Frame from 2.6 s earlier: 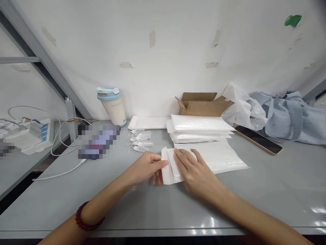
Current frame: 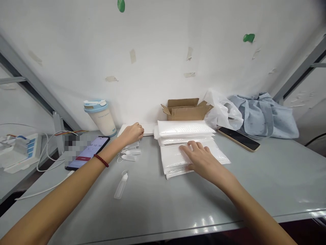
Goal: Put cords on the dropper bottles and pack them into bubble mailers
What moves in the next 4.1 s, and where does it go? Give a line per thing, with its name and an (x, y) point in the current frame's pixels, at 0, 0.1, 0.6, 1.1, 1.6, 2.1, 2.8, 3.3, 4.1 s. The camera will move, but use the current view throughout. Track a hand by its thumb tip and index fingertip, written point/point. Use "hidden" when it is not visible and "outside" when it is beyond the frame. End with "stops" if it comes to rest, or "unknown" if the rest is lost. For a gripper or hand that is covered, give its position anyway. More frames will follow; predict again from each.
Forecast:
white bubble mailer: (144, 129) (144, 129) (140, 125) (142, 131) (166, 152) (170, 167) (175, 165) (169, 170) (169, 171)
small clear dropper bottle: (121, 186) (121, 186) (121, 186) (121, 186) (121, 186) (121, 186) (117, 174) (116, 166) (114, 152)
left hand: (142, 133)/(141, 137) (141, 133)/(141, 137) (127, 122)/(128, 125) (124, 143)/(125, 146) (139, 153)/(141, 154) (144, 166)/(143, 168) (124, 164)/(121, 169) (147, 170)/(148, 171) (118, 139)/(121, 147)
right hand: (191, 164)/(182, 153) (191, 165)/(182, 153) (178, 170)/(175, 148) (183, 146)/(182, 141) (172, 161)/(170, 167) (167, 181)/(161, 173) (166, 175)/(162, 162) (164, 184)/(154, 160) (169, 173)/(162, 160)

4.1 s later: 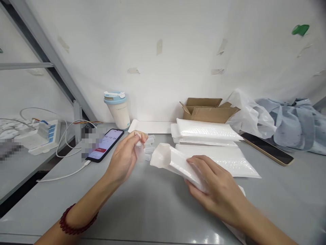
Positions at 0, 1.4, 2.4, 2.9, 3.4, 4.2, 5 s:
white bubble mailer: (196, 177) (198, 174) (199, 178) (200, 181) (202, 182) (202, 180) (202, 184)
small clear dropper bottle: (147, 157) (147, 157) (154, 153) hidden hidden hidden hidden
small clear dropper bottle: (149, 150) (149, 150) (149, 150) (149, 150) (145, 142) (165, 150) hidden
left hand: (141, 135)/(144, 144) (146, 148)/(148, 149) (161, 152)/(159, 152) (161, 150)/(163, 159) (150, 142)/(150, 134) (163, 148)/(164, 143) (170, 160)/(173, 159)
right hand: (193, 179)/(187, 163) (191, 172)/(189, 158) (187, 174)/(187, 157) (187, 176)/(185, 160) (187, 176)/(185, 160) (189, 173)/(187, 158) (188, 173)/(188, 155)

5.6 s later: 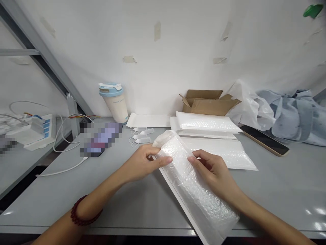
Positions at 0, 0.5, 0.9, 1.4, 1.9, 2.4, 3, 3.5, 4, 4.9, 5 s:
white bubble mailer: (194, 185) (188, 195) (191, 196) (195, 200) (166, 199) (164, 200) (233, 150) (217, 146) (215, 144) stops
left hand: (171, 158)/(161, 169) (175, 159)/(178, 159) (179, 169)/(178, 176) (174, 163)/(177, 157) (161, 149)/(166, 149) (158, 148)/(169, 146) (177, 151)/(171, 162) (182, 140)/(181, 151) (163, 130)/(162, 127) (160, 127)/(160, 122) (162, 126)/(162, 121)
right hand: (190, 157)/(190, 166) (184, 162)/(184, 155) (186, 158)/(184, 155) (190, 154)/(189, 152) (190, 164)/(182, 153) (191, 166)/(191, 177) (186, 164)/(174, 189) (206, 151)/(192, 163) (252, 136)/(247, 145) (207, 154)/(206, 160) (207, 154)/(206, 160)

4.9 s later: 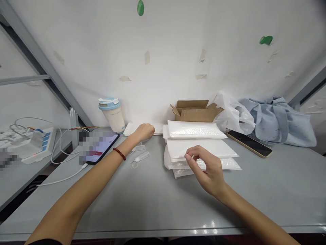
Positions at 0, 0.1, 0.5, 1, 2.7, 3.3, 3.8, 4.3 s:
white bubble mailer: (149, 128) (148, 128) (141, 117) (128, 124) (179, 170) (180, 174) stops
small clear dropper bottle: (142, 157) (142, 157) (142, 157) (142, 157) (145, 150) (127, 134) (148, 144) hidden
left hand: (155, 135)/(155, 130) (156, 134)/(156, 130) (144, 120)/(149, 121) (125, 129)/(132, 128) (147, 154)/(146, 159) (135, 136)/(135, 140) (148, 145)/(152, 143) (141, 146)/(142, 144)
right hand: (189, 157)/(187, 162) (188, 157)/(187, 162) (185, 156)/(183, 156) (182, 156)/(183, 145) (178, 176)/(167, 162) (177, 177)/(170, 159) (176, 175)/(172, 156) (177, 174)/(173, 156)

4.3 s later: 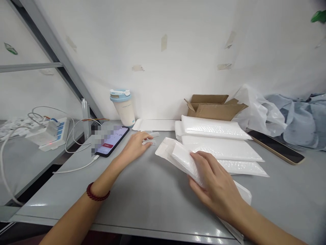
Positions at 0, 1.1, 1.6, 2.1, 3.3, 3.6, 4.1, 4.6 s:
white bubble mailer: (201, 176) (201, 175) (202, 178) (200, 178) (184, 200) (211, 215) (288, 145) (250, 147)
small clear dropper bottle: (148, 142) (157, 138) (166, 145) hidden hidden hidden hidden hidden
left hand: (152, 142)/(153, 139) (154, 131)/(148, 130) (169, 144)/(170, 151) (175, 157)/(177, 168) (175, 161)/(180, 157) (171, 164)/(179, 158) (191, 138)/(178, 145) (188, 130)/(185, 141)
right hand: (194, 175)/(191, 155) (194, 176)/(191, 155) (195, 177)/(190, 157) (191, 180)/(186, 156) (190, 166)/(185, 155) (192, 164)/(190, 160) (187, 167)/(178, 177) (190, 169)/(187, 176)

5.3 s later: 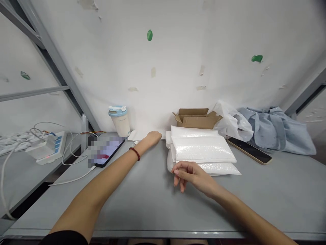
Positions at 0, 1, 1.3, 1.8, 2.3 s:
white bubble mailer: (149, 135) (127, 128) (166, 144) (174, 148) (189, 171)
left hand: (162, 141)/(162, 137) (139, 133)/(144, 130) (162, 162)/(170, 157) (149, 144)/(152, 141) (165, 158)/(164, 163)
right hand: (174, 170)/(174, 174) (185, 162)/(181, 158) (185, 162)/(182, 160) (183, 165)/(182, 160) (178, 179)/(173, 162)

